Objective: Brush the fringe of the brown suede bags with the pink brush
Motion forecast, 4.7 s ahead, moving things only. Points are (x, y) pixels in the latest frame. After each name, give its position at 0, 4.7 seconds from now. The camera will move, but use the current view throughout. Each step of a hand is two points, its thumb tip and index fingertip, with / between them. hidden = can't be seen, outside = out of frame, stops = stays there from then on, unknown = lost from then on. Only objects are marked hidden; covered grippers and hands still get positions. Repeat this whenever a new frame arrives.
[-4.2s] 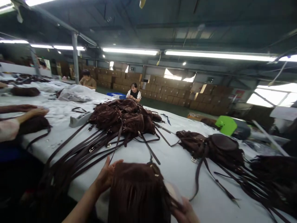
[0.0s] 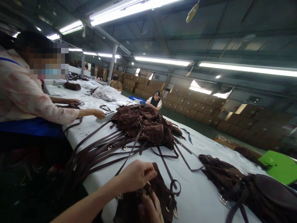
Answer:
brown suede fringe bag: (142, 199) (128, 191)
left hand: (152, 168)/(148, 174) (130, 179)/(134, 178)
right hand: (143, 194)/(141, 183) (161, 190)/(161, 186)

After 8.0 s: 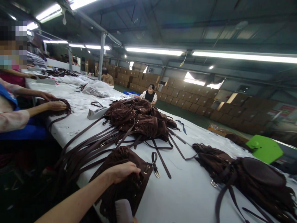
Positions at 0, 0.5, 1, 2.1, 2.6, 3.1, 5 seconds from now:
brown suede fringe bag: (124, 186) (125, 185) (120, 184) (132, 185) (134, 176) (135, 176) (129, 172)
pink brush: hidden (161, 177) (141, 177) hidden (165, 199) (163, 178) (132, 184)
left hand: (141, 171)/(138, 174) (143, 161)/(137, 168) (145, 153)/(142, 156) (154, 159)/(152, 162) (142, 182)/(140, 184) (124, 160)/(123, 167) (126, 177)/(132, 181)

